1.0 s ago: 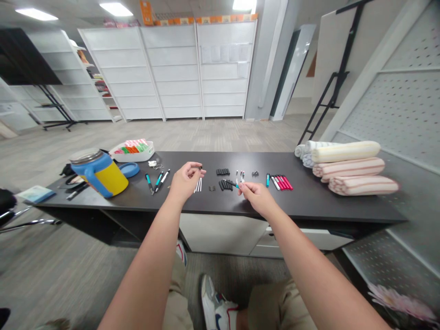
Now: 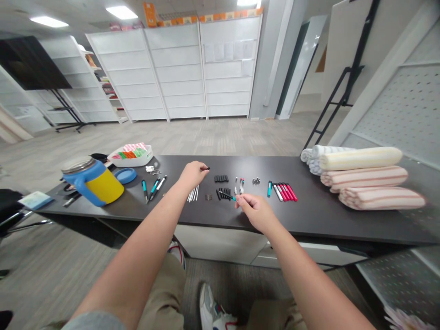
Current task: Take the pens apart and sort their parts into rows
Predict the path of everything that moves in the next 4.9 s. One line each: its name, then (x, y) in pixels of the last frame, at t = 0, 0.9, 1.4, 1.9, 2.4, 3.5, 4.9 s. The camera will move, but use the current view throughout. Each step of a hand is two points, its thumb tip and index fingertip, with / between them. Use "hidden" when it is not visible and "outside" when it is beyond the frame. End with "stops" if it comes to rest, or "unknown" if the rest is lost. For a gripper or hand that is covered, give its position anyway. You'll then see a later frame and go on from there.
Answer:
black rubber pen grip: (207, 169) (211, 179) stops
left hand: (209, 171)/(209, 171) (211, 177)/(212, 178) (206, 177)/(208, 176) (229, 195)/(229, 188) (227, 196)/(227, 196) (229, 196)/(228, 195) (227, 194)/(225, 195)
right hand: (237, 198)/(237, 210) (235, 196)/(236, 209) (235, 196)/(235, 208) (237, 196)/(235, 205) (231, 203)/(230, 203) stops

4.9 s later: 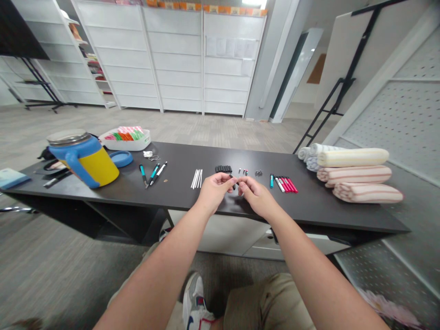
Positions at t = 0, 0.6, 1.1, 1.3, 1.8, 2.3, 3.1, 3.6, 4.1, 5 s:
teal pen barrel: (239, 182) (240, 185) (242, 184) (242, 189) (226, 191) (237, 193) stops
black pen front section: (232, 180) (220, 175) (196, 165) hidden hidden hidden hidden hidden hidden hidden
left hand: (239, 179)/(234, 181) (225, 170)/(221, 173) (197, 170)/(203, 165) (198, 177)/(207, 178) (217, 188)/(220, 185) (211, 181)/(212, 181) (206, 182)/(204, 186) (208, 182)/(207, 188) (203, 180)/(209, 178) (201, 181)/(208, 177)
right hand: (240, 186)/(238, 189) (240, 186)/(237, 190) (242, 184)/(239, 189) (236, 187)/(235, 190) (223, 189)/(227, 193) (233, 190)/(236, 194) stops

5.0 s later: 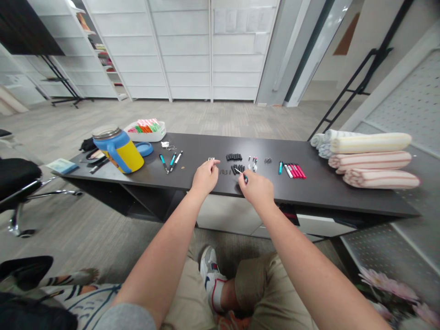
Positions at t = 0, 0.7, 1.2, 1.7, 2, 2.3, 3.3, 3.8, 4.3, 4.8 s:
teal pen barrel: (244, 177) (244, 177) (248, 176) (247, 177) (247, 179) (249, 176) (278, 167) (276, 169) (276, 169) (277, 165)
white ink refill: (238, 171) (238, 171) (239, 167) (211, 164) (196, 162) (199, 158) (202, 164) stops
left hand: (214, 167)/(220, 163) (215, 167)/(220, 163) (234, 169)/(235, 170) unknown
right hand: (242, 176)/(245, 179) (242, 175)/(245, 180) (244, 173)/(243, 176) (241, 175)/(240, 178) (240, 175)/(240, 179) (246, 174)/(242, 174) (281, 171)/(277, 167) (279, 173)/(272, 171) stops

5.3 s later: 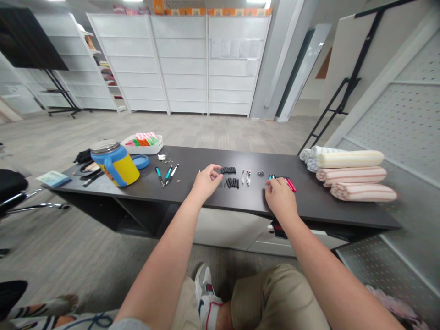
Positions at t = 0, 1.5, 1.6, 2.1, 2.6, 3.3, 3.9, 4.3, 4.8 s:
black pen front section: (219, 173) (225, 182) stops
white pen: (173, 171) (173, 171) (173, 171) (173, 171) (173, 171) (173, 171) (173, 171) (179, 174) (194, 165)
left hand: (222, 176)/(221, 170) (226, 179)/(227, 177) (229, 183)/(226, 180) (228, 187)/(227, 186) (228, 186)/(228, 184) (227, 186)/(227, 182) (174, 178)/(171, 177) (177, 179)/(177, 176) (195, 173)/(196, 169)
right hand: (270, 186)/(267, 184) (270, 187)/(267, 184) (270, 186)/(267, 184) (269, 187)/(264, 185) (244, 194)/(238, 191) (245, 195)/(238, 192) (248, 195)/(242, 195) (249, 195)/(243, 194) (251, 193)/(245, 192)

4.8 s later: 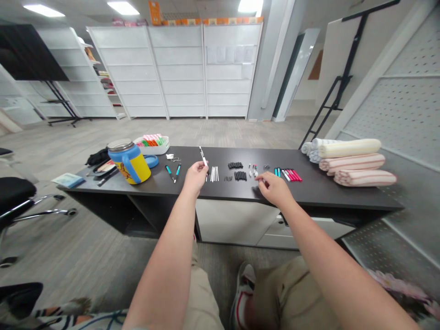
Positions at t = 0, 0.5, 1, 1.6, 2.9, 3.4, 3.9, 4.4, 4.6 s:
white pen: (204, 159) (227, 168) (245, 180) (245, 178) (244, 180) (243, 179) (243, 179) (242, 178) (240, 177)
small silver pen tip: (200, 147) (232, 157) (256, 180) (256, 177) (255, 179) (255, 178) (255, 178) (259, 174) (264, 167)
left hand: (207, 167)/(208, 163) (228, 175)/(229, 176) (240, 184)/(242, 181) (239, 181)/(237, 186) (239, 181)/(238, 184) (238, 180)/(237, 184) (238, 180)/(237, 185) (236, 180)/(235, 185) (236, 179)/(233, 185)
right hand: (261, 182)/(256, 181) (262, 180)/(259, 181) (257, 178)/(260, 188) (257, 175)/(261, 184) (256, 178)/(255, 182) (256, 179)/(255, 178) (256, 178)/(253, 178) (261, 175)/(258, 177) (264, 168)/(263, 169)

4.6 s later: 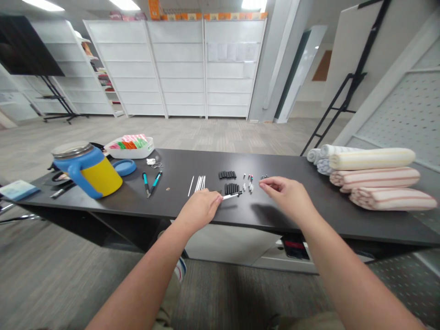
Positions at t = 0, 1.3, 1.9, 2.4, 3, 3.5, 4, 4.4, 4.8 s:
small silver pen tip: (261, 182) (239, 175) (239, 182) (254, 167) (242, 171) (245, 170) (244, 168) stops
right hand: (261, 185)/(259, 185) (246, 177)/(239, 178) (240, 184)/(239, 184) (255, 170)/(254, 171) (245, 172)/(243, 172) (249, 172)/(247, 172) (246, 172)/(244, 172) (241, 171)/(244, 173) (240, 169)/(244, 173)

